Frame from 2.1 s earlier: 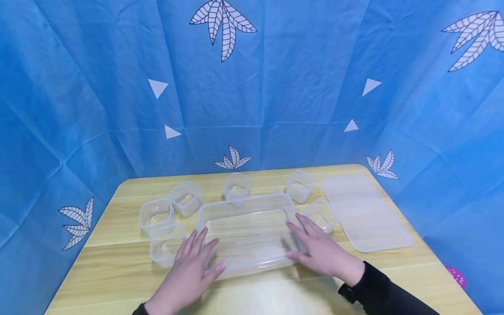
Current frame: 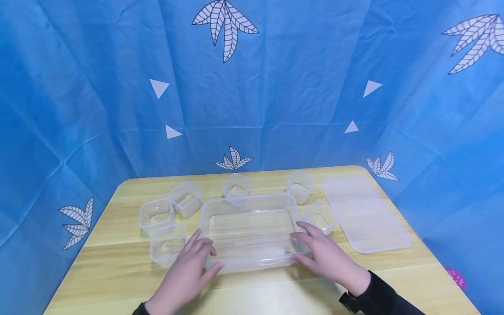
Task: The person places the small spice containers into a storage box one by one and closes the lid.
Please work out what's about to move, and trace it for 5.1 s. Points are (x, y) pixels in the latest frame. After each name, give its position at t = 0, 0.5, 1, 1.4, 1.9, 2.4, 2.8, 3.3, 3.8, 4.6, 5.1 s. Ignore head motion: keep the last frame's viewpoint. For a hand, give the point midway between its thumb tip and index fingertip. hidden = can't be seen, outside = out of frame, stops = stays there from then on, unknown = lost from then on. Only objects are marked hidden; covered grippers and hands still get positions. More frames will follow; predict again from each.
right hand: (286, 247) (287, 246) (288, 245) (288, 245) (290, 243) (300, 229) (306, 223) (308, 223) (308, 226) stops

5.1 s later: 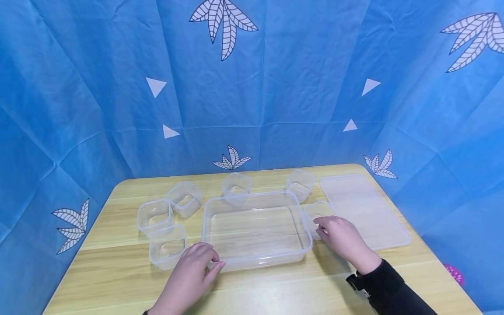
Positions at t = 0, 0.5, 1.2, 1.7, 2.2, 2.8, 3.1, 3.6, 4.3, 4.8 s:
small clear spice container: (319, 219) (319, 221) (320, 221) (320, 218) (321, 214) (321, 212) (320, 209) (315, 206) (302, 206) (295, 209)
right hand: (311, 228) (312, 226) (315, 223) (316, 219) (317, 218) (316, 214) (316, 212) (312, 210) (300, 215) (295, 221)

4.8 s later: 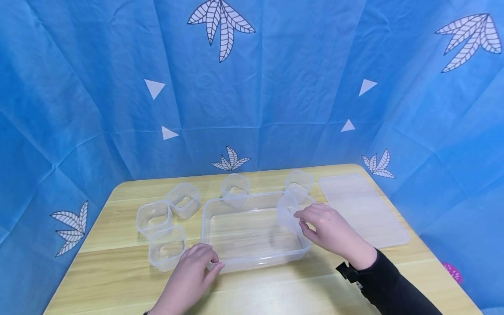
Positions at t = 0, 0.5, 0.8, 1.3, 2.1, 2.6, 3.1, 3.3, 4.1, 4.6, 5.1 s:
small clear spice container: (294, 209) (290, 213) (288, 216) (287, 222) (286, 227) (286, 230) (284, 233) (284, 233) (284, 234) (285, 236) (286, 238)
right hand: (294, 220) (290, 225) (288, 228) (289, 232) (288, 237) (289, 238) (289, 240) (289, 241) (292, 242) (295, 245) (300, 247)

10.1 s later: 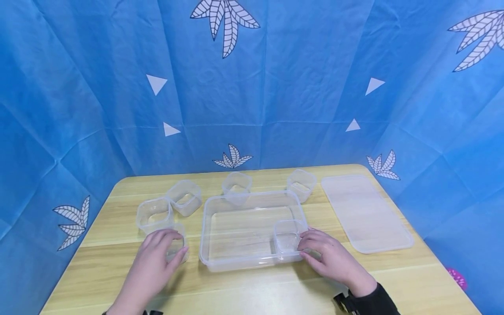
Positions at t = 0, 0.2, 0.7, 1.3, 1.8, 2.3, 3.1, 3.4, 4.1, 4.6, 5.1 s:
small clear spice container: (169, 245) (169, 245) (169, 245) (169, 245) (169, 245) (168, 245) (170, 244) (171, 245) (170, 244) (169, 238) (171, 230)
left hand: (178, 245) (176, 247) (170, 251) (170, 254) (168, 258) (168, 258) (166, 255) (167, 254) (166, 251) (164, 245) (168, 237)

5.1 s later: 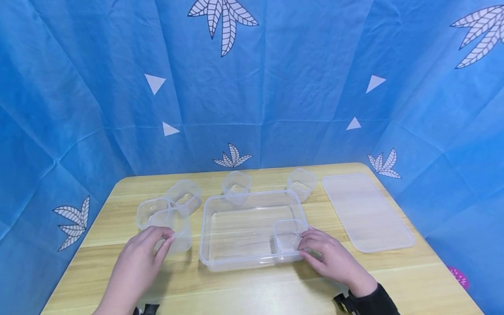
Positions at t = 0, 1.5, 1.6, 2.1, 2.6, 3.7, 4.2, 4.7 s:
small clear spice container: (170, 230) (231, 226) (234, 227) (245, 230) (251, 232) (257, 238) stops
left hand: (167, 238) (229, 234) (232, 235) (244, 237) (250, 239) (256, 244) (255, 248) (257, 251)

